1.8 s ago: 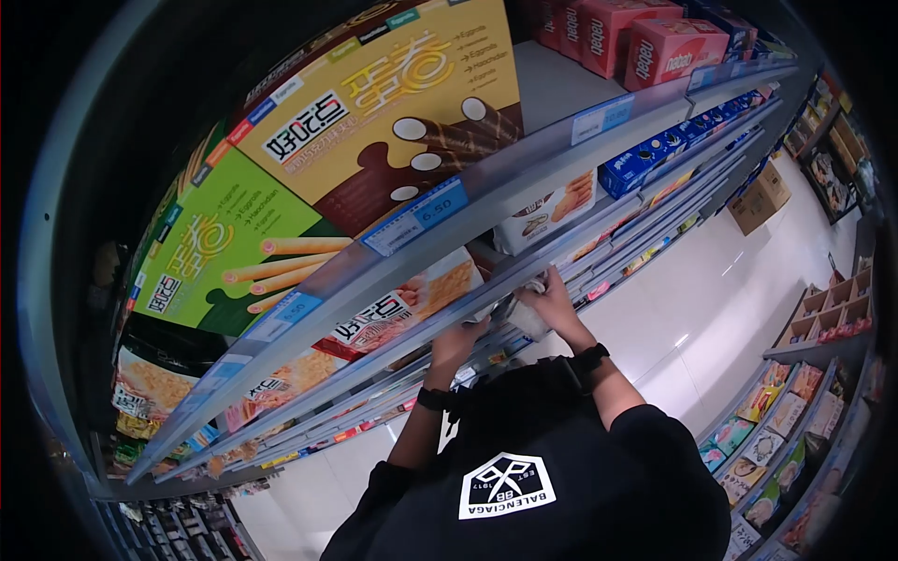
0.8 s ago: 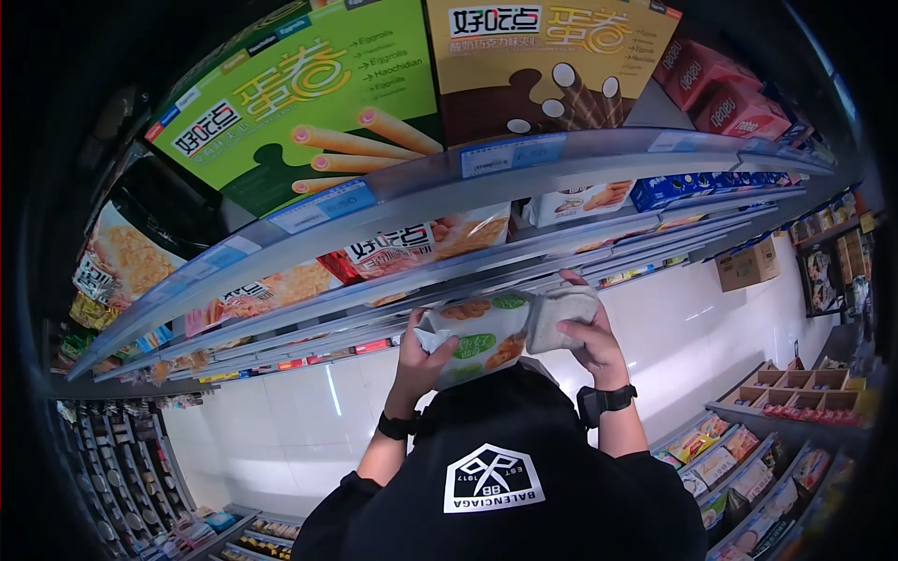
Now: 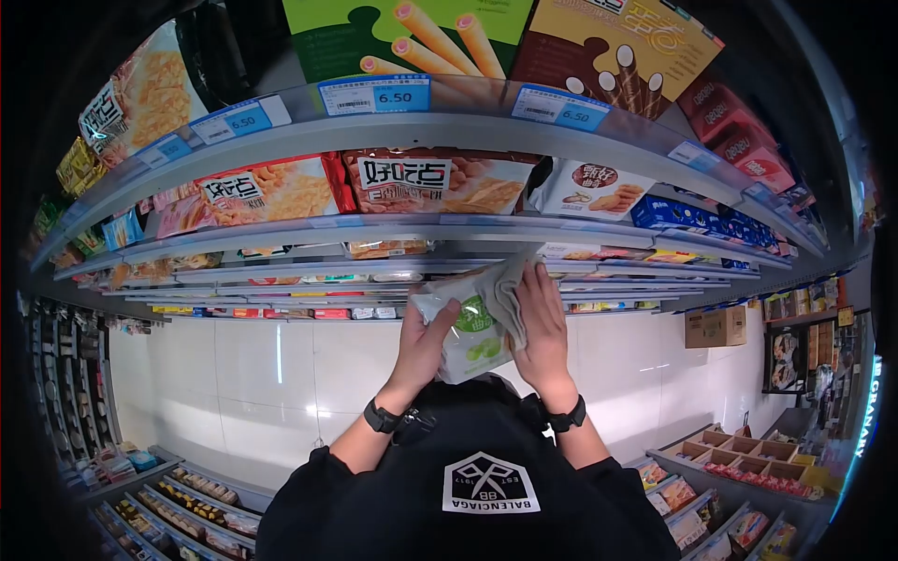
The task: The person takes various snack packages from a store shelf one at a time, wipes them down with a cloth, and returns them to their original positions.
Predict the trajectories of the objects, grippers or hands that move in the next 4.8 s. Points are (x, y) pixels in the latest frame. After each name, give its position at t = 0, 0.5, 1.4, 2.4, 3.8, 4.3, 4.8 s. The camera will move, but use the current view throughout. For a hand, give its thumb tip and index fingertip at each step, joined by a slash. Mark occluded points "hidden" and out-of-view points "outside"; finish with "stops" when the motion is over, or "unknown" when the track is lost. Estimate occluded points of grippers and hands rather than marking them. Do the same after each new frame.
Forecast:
white and green snack bag: (473, 320) (466, 340) (468, 356) (496, 431) (420, 389) (423, 396) (383, 375)
grey cloth: (514, 302) (499, 324) (457, 392) (566, 425) (470, 466) (467, 463) (571, 429)
left hand: (446, 302)/(447, 282) (436, 326)/(437, 304) (448, 384)/(426, 348) (452, 438)/(446, 407) (446, 425)/(452, 395) (437, 413)/(459, 392) (388, 394)/(406, 379)
right hand: (510, 320)/(513, 283) (495, 346)/(501, 309) (468, 400)/(460, 368) (551, 431)/(531, 417) (487, 475)/(469, 463) (478, 466)/(465, 448) (574, 437)/(575, 418)

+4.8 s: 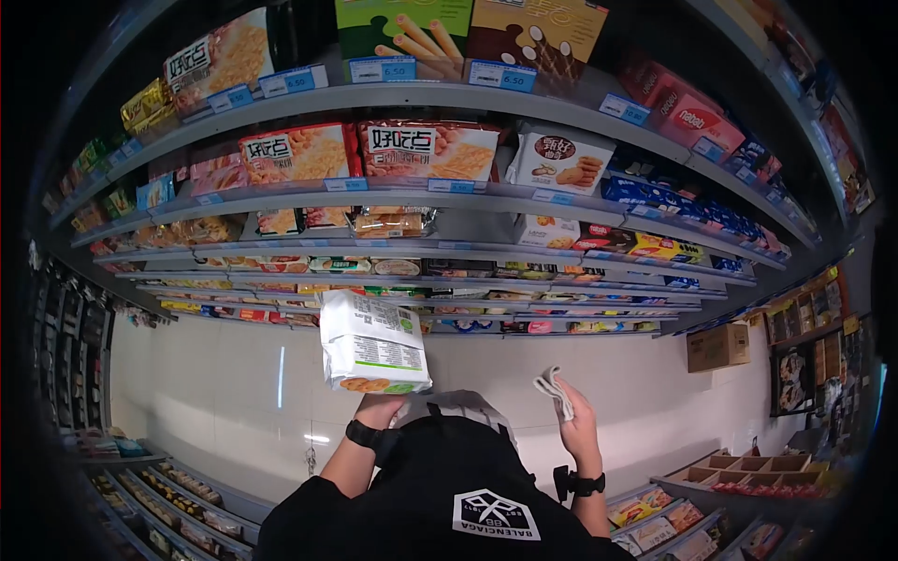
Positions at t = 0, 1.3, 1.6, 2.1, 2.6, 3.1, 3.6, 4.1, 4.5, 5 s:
white and green snack bag: (373, 342) (466, 266) (470, 248) (458, 234) (481, 231) (489, 224) stops
grey cloth: (554, 391) (524, 308) (533, 295) (542, 349) (536, 359) (542, 351) (568, 393) (572, 405) (584, 300) (570, 274)
left hand: (376, 357)/(394, 346) (443, 245)/(449, 243) (454, 230)/(458, 220) (424, 223)/(422, 214) (455, 215)/(448, 204) (486, 256)/(485, 229) (481, 304)/(482, 285) (500, 314)/(502, 295) (532, 246)/(522, 229) (539, 237)/(530, 228)
right hand: (557, 399)/(558, 380) (509, 285)/(517, 254) (536, 273)/(539, 262) (556, 333)/(558, 329) (554, 345)/(556, 340) (570, 350)/(558, 344) (572, 392)/(580, 387) (583, 403)/(583, 394) (588, 283)/(586, 266) (568, 251)/(570, 240)

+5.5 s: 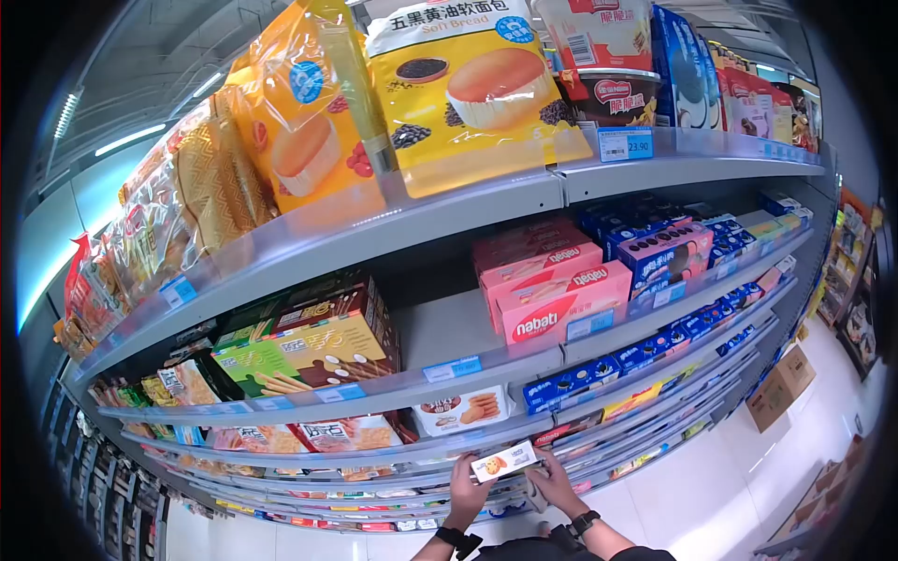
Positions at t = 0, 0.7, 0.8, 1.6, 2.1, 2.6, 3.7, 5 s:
grey cloth: (537, 491) outside outside outside outside outside outside outside
white cookie box: (504, 461) outside outside outside outside outside outside outside
left hand: (494, 477)/(477, 457) (476, 551)/(478, 546) outside/(480, 556) outside outside outside outside outside
right hand: (526, 475)/(531, 451) outside/(578, 560) outside outside outside outside outside outside

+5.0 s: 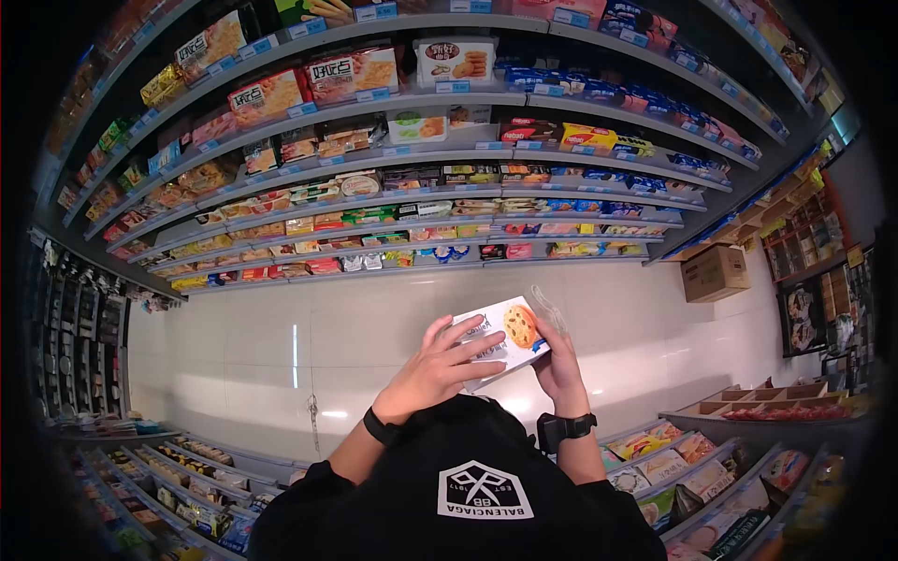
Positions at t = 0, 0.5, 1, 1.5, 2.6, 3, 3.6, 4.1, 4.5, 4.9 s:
grey cloth: (547, 314) (536, 256) (417, 236) (534, 185) (533, 130) (537, 129) (538, 130) (526, 130) (531, 129) (539, 138)
white cookie box: (501, 341) (473, 274) (431, 202) (474, 190) (505, 131) (504, 131) (479, 124) (475, 128) hidden hidden
left hand: (464, 375)/(502, 365) (457, 323)/(428, 239) (430, 244)/(402, 192) (459, 210)/(439, 164) (480, 130)/(494, 141) (482, 122)/(487, 126) (470, 136)/(468, 129) (465, 132)/(463, 131) stops
right hand: (540, 321)/(532, 309) (515, 263)/(526, 245) (422, 251)/(415, 230) (548, 178)/(550, 180) (530, 138)/(532, 126) (533, 129)/(524, 133) (545, 134)/(544, 124) (530, 131)/(526, 114) (533, 130)/(530, 120) (547, 140)/(540, 132)

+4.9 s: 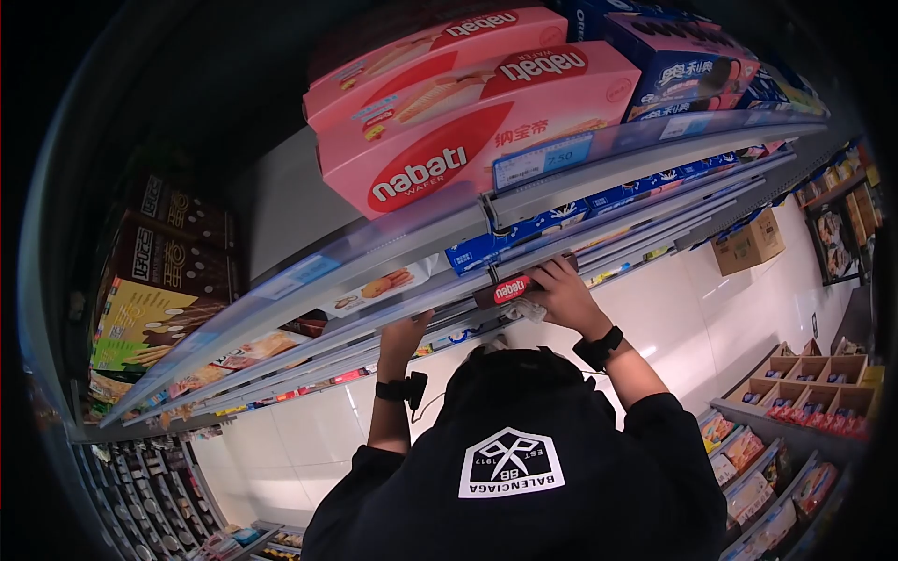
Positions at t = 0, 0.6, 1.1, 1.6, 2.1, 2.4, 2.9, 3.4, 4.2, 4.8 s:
grey cloth: (528, 309) (525, 357) (554, 313) (537, 348) (495, 422) (553, 401) (514, 524) outside (650, 550) outside
brown Nabati wafer box: (523, 285) (501, 325) (493, 335) (492, 327) (476, 365) (475, 420) (471, 528) (506, 546) (588, 549) outside
left hand: (432, 313)/(418, 300) (497, 352)/(487, 314) (459, 349)/(463, 330) (443, 362)/(446, 336) (437, 416)/(436, 392) (440, 475)/(430, 447) (467, 560)/(443, 547) outside outside outside
right hand: (539, 308)/(526, 297) (530, 359)/(521, 341) (567, 324)/(570, 291) (538, 372)/(522, 352) (512, 432)/(487, 423) (543, 415)/(543, 386) (515, 534)/(510, 511) outside (642, 555)/(637, 541) outside

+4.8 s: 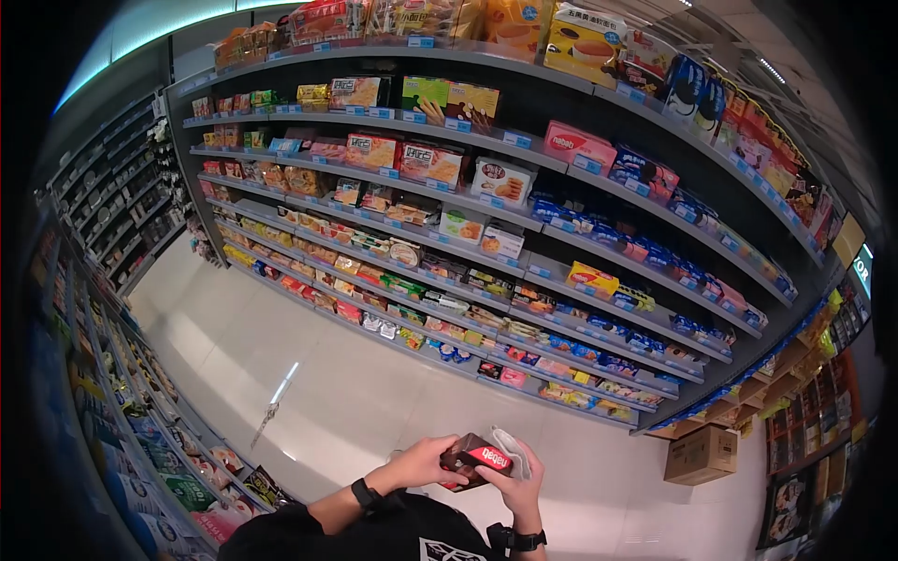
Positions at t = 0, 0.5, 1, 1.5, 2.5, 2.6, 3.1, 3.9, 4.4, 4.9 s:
grey cloth: (511, 452) (506, 456) (535, 444) (530, 431) (430, 350) (426, 351) (467, 325) (543, 321) (578, 312) (576, 290)
brown Nabati wafer box: (474, 460) (470, 442) (489, 463) (486, 445) (400, 330) (395, 327) (435, 329) (514, 289) (558, 294) (559, 265)
left hand: (464, 482)/(464, 452) (481, 455)/(468, 421) (502, 470)/(500, 444) (500, 460)/(507, 431) (399, 319)/(402, 318) (389, 314)/(392, 315) (426, 314)/(434, 317) (500, 259)/(516, 278) (549, 291)/(544, 288) (534, 264)/(534, 250)
right hand: (477, 470)/(498, 435) (495, 463)/(502, 446) (550, 453)/(537, 439) (545, 443)/(529, 428) (424, 363)/(434, 342) (420, 361)/(429, 344) (461, 324)/(463, 325) (544, 298)/(538, 297) (577, 291)/(577, 290) (580, 277)/(588, 271)

